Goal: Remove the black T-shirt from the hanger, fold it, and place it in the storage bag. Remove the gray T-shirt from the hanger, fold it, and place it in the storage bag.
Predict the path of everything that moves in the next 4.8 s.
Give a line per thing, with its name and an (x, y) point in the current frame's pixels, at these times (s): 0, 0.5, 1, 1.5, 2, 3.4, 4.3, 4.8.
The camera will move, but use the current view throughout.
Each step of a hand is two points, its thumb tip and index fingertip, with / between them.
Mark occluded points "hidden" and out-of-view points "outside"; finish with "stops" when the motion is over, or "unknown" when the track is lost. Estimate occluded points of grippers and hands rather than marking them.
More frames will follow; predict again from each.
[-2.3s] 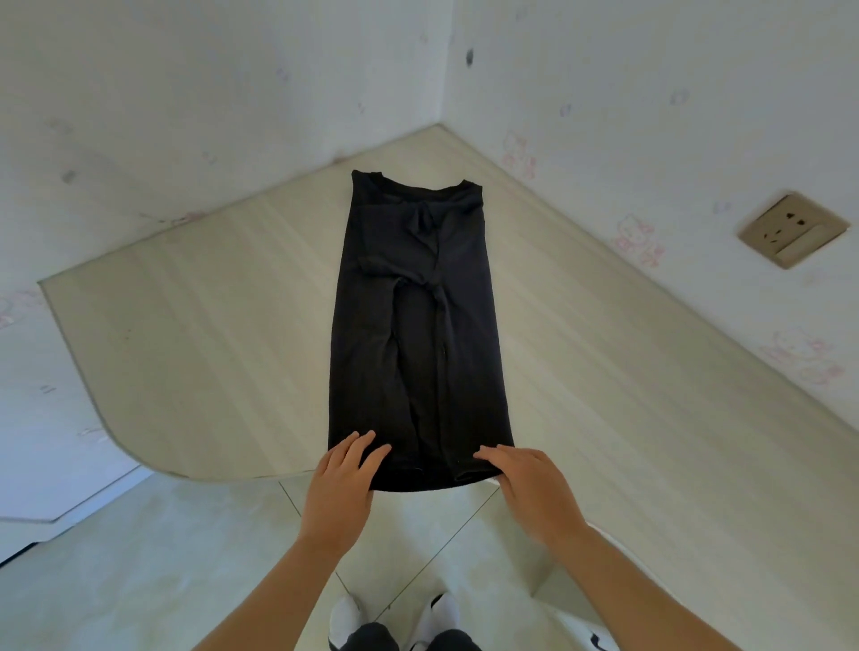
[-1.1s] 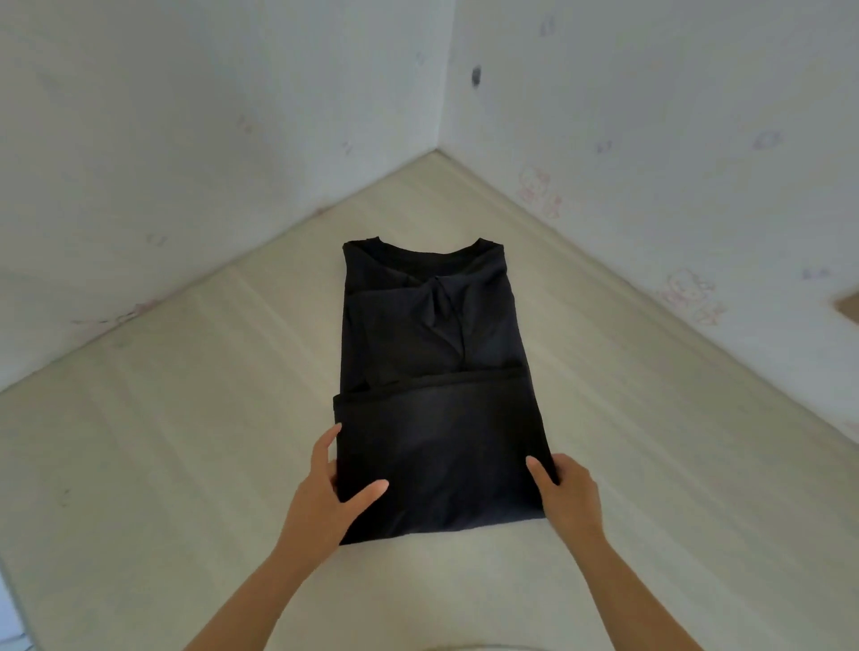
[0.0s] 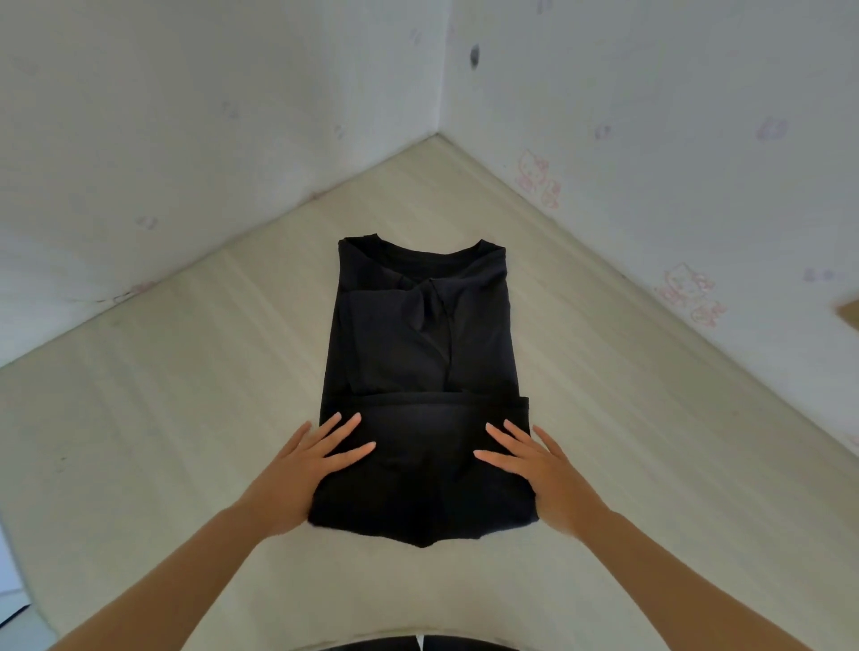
black T-shirt: (424, 392) (432, 383) (426, 367) (426, 364) (435, 424) outside outside outside
left hand: (326, 484)/(375, 448) (348, 364)/(358, 367) (334, 310)/(332, 315) (348, 335)/(327, 344) (355, 377)/(347, 374) outside outside outside
right hand: (534, 482)/(481, 449) (528, 367)/(519, 369) (508, 306)/(501, 322) (489, 329)/(510, 329) (521, 404)/(522, 407) outside outside outside

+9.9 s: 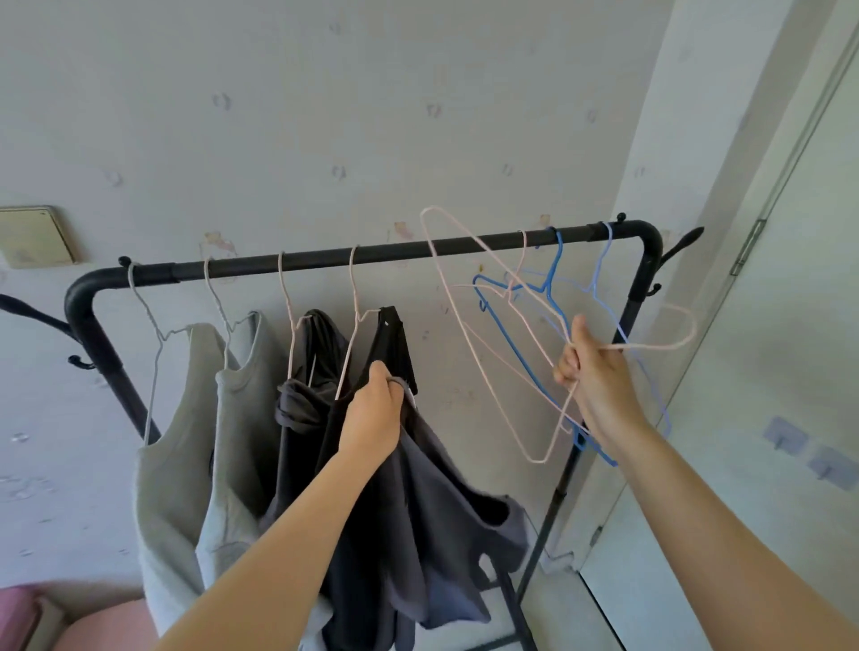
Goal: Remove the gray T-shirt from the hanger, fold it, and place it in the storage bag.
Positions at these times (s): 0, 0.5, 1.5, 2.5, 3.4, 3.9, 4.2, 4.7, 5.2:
gray T-shirt: (436, 517) (392, 503) (460, 539) outside hidden hidden hidden hidden hidden
pink wire hanger: (530, 336) (506, 329) (492, 336) hidden hidden hidden hidden hidden hidden
left hand: (390, 380)/(390, 392) (382, 371)/(389, 380) (501, 377)/(492, 388) unknown
right hand: (574, 316)/(586, 367) (496, 313)/(485, 326) (554, 431)/(534, 425) unknown

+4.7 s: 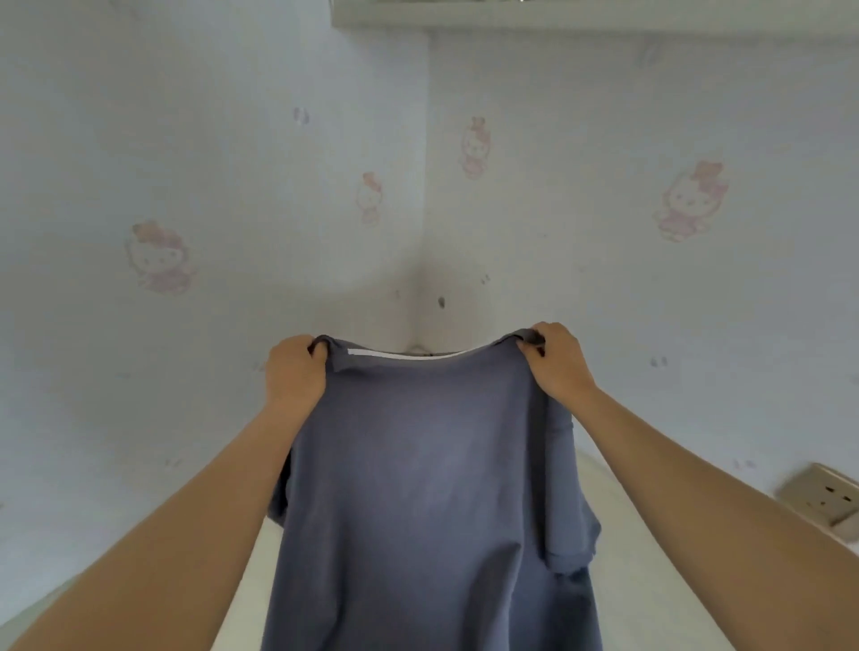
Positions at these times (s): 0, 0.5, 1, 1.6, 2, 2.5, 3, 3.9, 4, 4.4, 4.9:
gray T-shirt: (429, 510) (418, 502) (405, 580) (414, 625) (419, 625) (422, 622) outside outside (424, 645) (415, 573) (412, 582)
left hand: (313, 342)/(315, 363) (350, 409)/(353, 378) outside/(366, 643) outside outside outside outside outside outside outside outside
right hand: (522, 340)/(525, 344) (471, 390)/(471, 371) outside/(481, 629) outside outside outside outside outside outside outside/(631, 632) outside

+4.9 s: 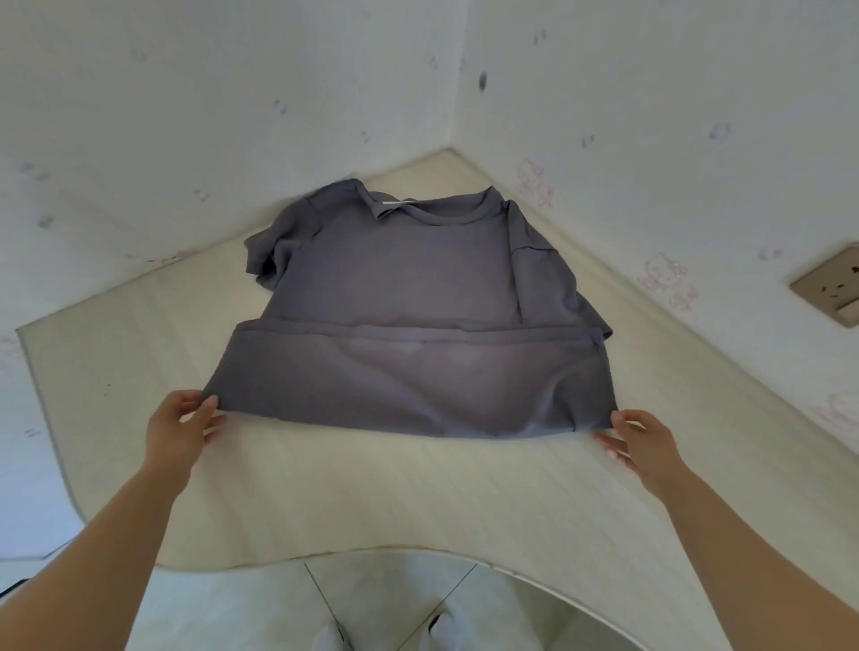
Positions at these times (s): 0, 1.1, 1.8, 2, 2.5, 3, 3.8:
gray T-shirt: (419, 322) (418, 364) (386, 337) (393, 339) (388, 312) (386, 314) (398, 339)
left hand: (209, 401)/(206, 403) (269, 412)/(269, 401) (207, 255)/(209, 250) (183, 242)/(181, 249) (208, 270)/(196, 271) (176, 310)/(179, 312) (276, 390)/(274, 372)
right hand: (617, 415)/(619, 422) (488, 403)/(484, 395) (352, 273)/(347, 275) (365, 244)/(361, 245) (277, 237)/(269, 231) (193, 278)/(237, 253) (287, 203)/(291, 203)

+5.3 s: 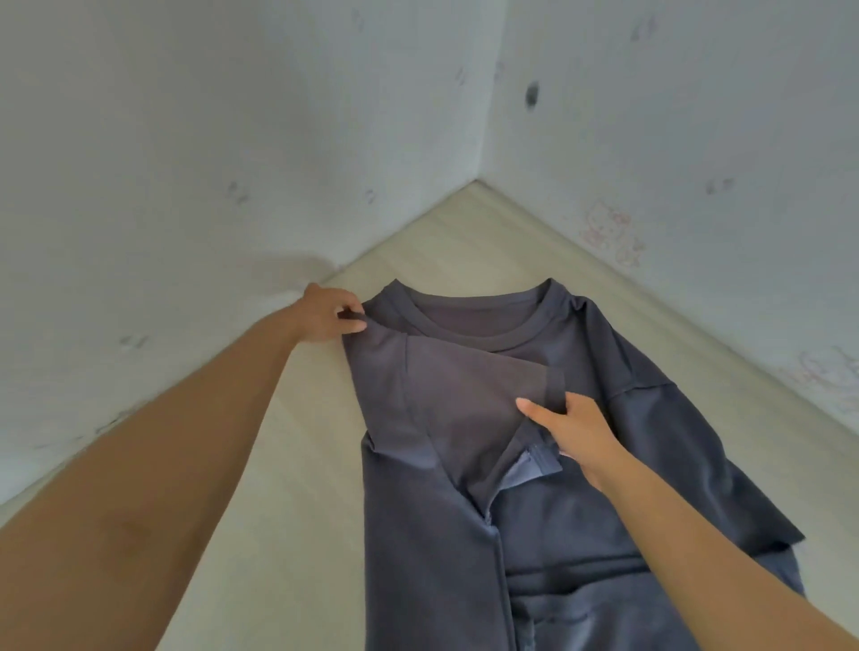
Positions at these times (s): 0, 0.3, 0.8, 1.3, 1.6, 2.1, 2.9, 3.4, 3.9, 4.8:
gray T-shirt: (530, 503) (529, 500) (528, 508) (547, 539) (563, 525) (547, 531) (613, 504) (606, 524) (617, 551) (505, 553)
left hand: (361, 325)/(360, 323) (373, 288)/(369, 284) (477, 471)/(463, 410) (585, 493)/(573, 430) (605, 613)/(613, 471) (671, 508)/(635, 431) (677, 375)/(667, 335) (756, 391)/(721, 387) (704, 341)/(685, 327) (473, 434)/(449, 379)
right hand: (518, 397)/(520, 393) (558, 398)/(561, 397) (569, 446)/(579, 403) (650, 515)/(678, 459) (762, 464)/(752, 461) (776, 468)/(849, 447) (826, 496)/(822, 481) (785, 495)/(778, 456) outside/(770, 577) outside/(574, 630)

